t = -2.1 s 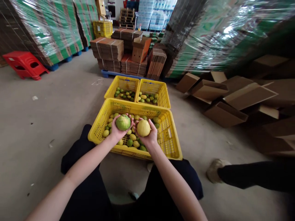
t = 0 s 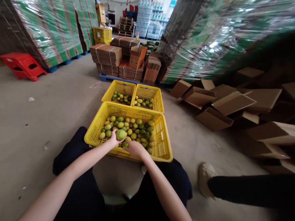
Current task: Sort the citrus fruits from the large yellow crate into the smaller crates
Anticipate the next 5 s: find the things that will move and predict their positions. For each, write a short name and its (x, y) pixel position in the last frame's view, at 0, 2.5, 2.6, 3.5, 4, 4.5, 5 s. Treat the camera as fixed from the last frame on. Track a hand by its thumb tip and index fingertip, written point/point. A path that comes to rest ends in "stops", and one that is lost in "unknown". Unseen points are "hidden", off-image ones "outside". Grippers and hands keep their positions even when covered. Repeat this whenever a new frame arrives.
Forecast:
large bumpy green lemon: hidden (115, 134) (116, 132) (126, 103) (129, 119) (124, 122) (125, 128)
oval yellow lemon: hidden (141, 145) (137, 141) (141, 113) (146, 122) (136, 124) (135, 131)
right hand: (123, 148)/(123, 147) (139, 145)/(139, 142) (137, 143)/(136, 142) (138, 111)/(139, 110) (141, 124)/(144, 116) (136, 123)/(138, 121) (134, 121)/(132, 127)

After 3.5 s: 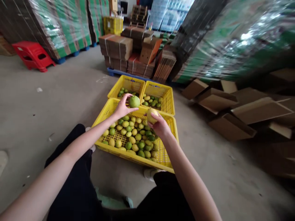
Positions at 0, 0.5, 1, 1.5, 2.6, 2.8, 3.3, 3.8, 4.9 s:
large bumpy green lemon: (134, 102) (138, 123) (132, 125) (132, 131) (135, 127) (135, 127) (134, 132) (132, 132) (145, 132)
oval yellow lemon: (152, 116) (158, 129) (146, 130) (144, 137) (147, 130) (148, 130) (146, 135) (146, 135) (136, 133)
left hand: (137, 110)/(132, 98) (139, 130)/(138, 116) (129, 122)/(132, 121) (133, 124)/(133, 129) (135, 132)/(134, 122) (135, 133)/(134, 122) (135, 124)/(135, 131) (133, 121)/(137, 133) (137, 137)/(136, 130)
right hand: (149, 113)/(149, 112) (152, 131)/(156, 121) (146, 130)/(148, 125) (144, 126)/(139, 131) (142, 132)/(146, 125) (142, 132)/(146, 126) (146, 126)/(146, 127) (147, 125)/(140, 135) (149, 124)/(141, 127)

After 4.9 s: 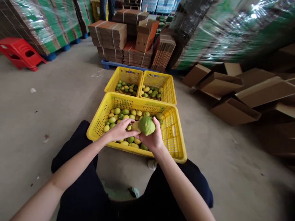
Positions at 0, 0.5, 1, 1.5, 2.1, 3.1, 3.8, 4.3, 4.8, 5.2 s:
large bumpy green lemon: (147, 126) (146, 125) (145, 122) (145, 122) (145, 120) (137, 125) (137, 124) (142, 118) (143, 118) (144, 118)
oval yellow lemon: (136, 128) (131, 117) (131, 120) (132, 119) (130, 116) (126, 120) (126, 119) (129, 115) (129, 112) (132, 113)
left hand: (138, 131)/(137, 124) (137, 126)/(133, 112) (131, 123)/(136, 114) (134, 123)/(137, 113) (137, 124)/(132, 107) (125, 108)/(127, 126) (126, 109)/(127, 124) (133, 122)/(127, 108) (132, 120)/(129, 107) (129, 116)/(130, 109)
right hand: (150, 117)/(141, 120) (146, 120)/(143, 118) (136, 124)/(145, 115) (137, 123)/(145, 114) (138, 120)/(144, 115) (141, 117)/(132, 127) (139, 116)/(132, 130) (135, 123)/(145, 111) unknown

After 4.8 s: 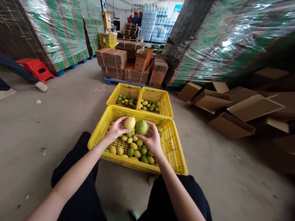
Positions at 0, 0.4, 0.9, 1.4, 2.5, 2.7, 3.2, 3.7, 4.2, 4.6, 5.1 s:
large bumpy green lemon: (142, 129) (143, 129) (145, 133) (145, 134) (142, 136) (142, 138) (145, 140) (149, 139) (143, 141) stops
oval yellow lemon: (130, 123) (132, 124) (133, 129) (134, 129) (127, 132) (126, 132) (127, 134) stops
left hand: (132, 131)/(129, 118) (130, 127)/(130, 121) (136, 134)/(133, 126) (132, 130)/(131, 127) (127, 124)/(130, 127) (127, 122)/(129, 127) (125, 126)/(131, 129) (127, 126)/(130, 126) (125, 124)/(130, 125) (126, 126)/(130, 127) (126, 127)/(132, 128)

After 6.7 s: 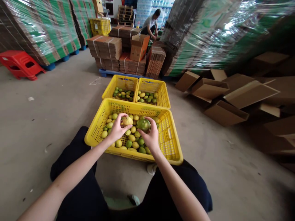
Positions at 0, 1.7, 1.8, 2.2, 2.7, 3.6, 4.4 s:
large bumpy green lemon: (144, 125) (151, 127) (154, 128) (149, 128) (138, 137) (148, 92) (148, 92)
oval yellow lemon: (127, 122) (117, 135) (120, 131) (128, 91) hidden hidden hidden
large yellow-green lemon: hidden hidden hidden hidden hidden (137, 132) (130, 124)
left hand: (132, 125)/(127, 117) (119, 129)/(120, 127) (121, 119)/(121, 120) (128, 106)/(129, 104) (123, 140)/(122, 143) (124, 139)/(125, 139) (126, 146)/(126, 146)
right hand: (138, 129)/(144, 120) (156, 123)/(154, 123) (159, 124)/(157, 124) (156, 125)/(153, 126) (135, 131)/(139, 134) (132, 129)/(133, 127) (128, 122)/(129, 121)

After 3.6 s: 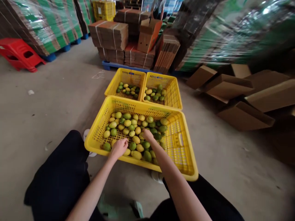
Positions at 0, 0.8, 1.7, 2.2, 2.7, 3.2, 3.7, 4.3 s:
large yellow-green lemon: (142, 134) (135, 128) (160, 143) (159, 140) (161, 147) (150, 139) (152, 138) (150, 140)
pale green lemon: hidden hidden (116, 122) (125, 112) (135, 141) (128, 135) (131, 136) (129, 134)
left hand: (128, 144)/(129, 143) (130, 151)/(129, 150) (119, 124)/(116, 121) (123, 109)/(129, 110) (133, 143)/(140, 137) (138, 147)/(134, 128) (142, 148)/(139, 129) (139, 143)/(134, 126)
right hand: (136, 130)/(138, 128) (133, 125)/(134, 124) (165, 135)/(158, 134) (164, 131)/(161, 130) (167, 135)/(156, 136) (143, 147)/(153, 129) (144, 148)/(157, 131) (142, 148)/(150, 135)

